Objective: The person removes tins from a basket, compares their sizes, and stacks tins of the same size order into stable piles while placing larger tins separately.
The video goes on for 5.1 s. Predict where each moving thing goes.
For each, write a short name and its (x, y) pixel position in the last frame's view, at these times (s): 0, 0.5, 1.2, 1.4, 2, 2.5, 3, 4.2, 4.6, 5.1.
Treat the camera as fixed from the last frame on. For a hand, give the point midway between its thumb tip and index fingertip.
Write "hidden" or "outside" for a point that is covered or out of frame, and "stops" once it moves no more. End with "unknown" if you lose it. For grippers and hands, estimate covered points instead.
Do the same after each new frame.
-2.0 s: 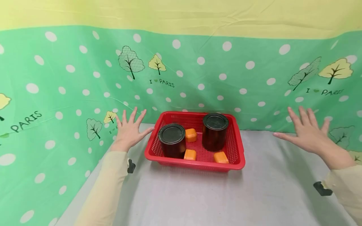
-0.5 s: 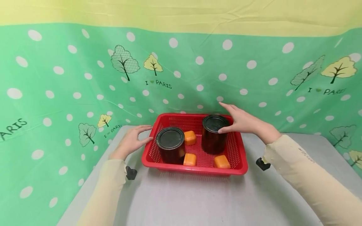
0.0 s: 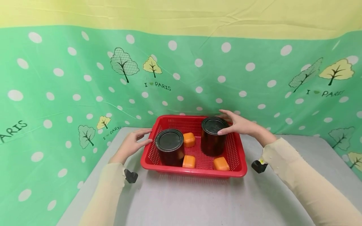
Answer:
large black cylindrical tin: (214, 136) (213, 136) (232, 121) (246, 119) (287, 126) (310, 133) (315, 136) (307, 134) stops
right hand: (217, 120) (216, 126) (243, 109) (257, 105) (300, 113) (323, 121) (330, 127) (292, 112) (243, 107) (191, 116)

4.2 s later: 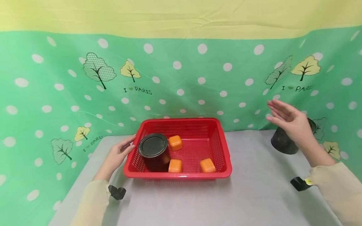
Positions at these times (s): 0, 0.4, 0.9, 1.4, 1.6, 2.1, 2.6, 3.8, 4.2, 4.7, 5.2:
large black cylindrical tin: (154, 153) (154, 153) (154, 153) (154, 153) (155, 152) (159, 144) (193, 121) (258, 131) stops
right hand: (270, 110) (224, 107) (174, 119) (154, 141) (153, 144) (160, 133) (198, 106) (266, 120) (268, 122) (268, 122) (267, 114)

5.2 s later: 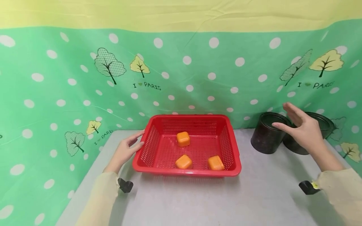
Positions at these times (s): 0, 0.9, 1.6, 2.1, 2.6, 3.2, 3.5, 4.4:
small orange square tin: (184, 162) (184, 162) (184, 162) (184, 164) (183, 163) (178, 155) (186, 139) (279, 147)
right hand: (281, 113) (185, 107) (178, 153) (182, 161) (178, 160) (177, 152) (188, 138) (285, 149)

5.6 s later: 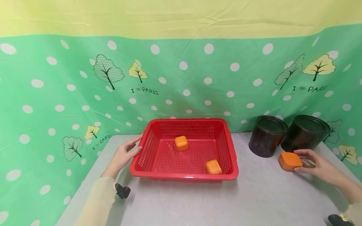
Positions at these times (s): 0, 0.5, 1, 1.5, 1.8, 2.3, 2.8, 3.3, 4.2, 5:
small orange square tin: (181, 143) (181, 143) (181, 143) (181, 143) (181, 143) (177, 144) (175, 139) (171, 137) (293, 150) (298, 155)
right hand: (295, 161) (296, 153) (256, 137) (184, 123) (175, 132) (180, 142) (178, 138) (172, 136) (290, 149) (296, 155)

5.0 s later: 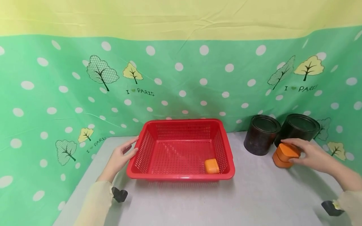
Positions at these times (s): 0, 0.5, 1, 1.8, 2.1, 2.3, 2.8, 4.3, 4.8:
small orange square tin: (212, 166) (212, 166) (212, 166) (212, 166) (212, 166) (212, 166) (212, 166) (191, 170) (201, 141)
right hand: (286, 152) (285, 142) (245, 130) (190, 130) (183, 138) (181, 143) (188, 153) (188, 168) (196, 141)

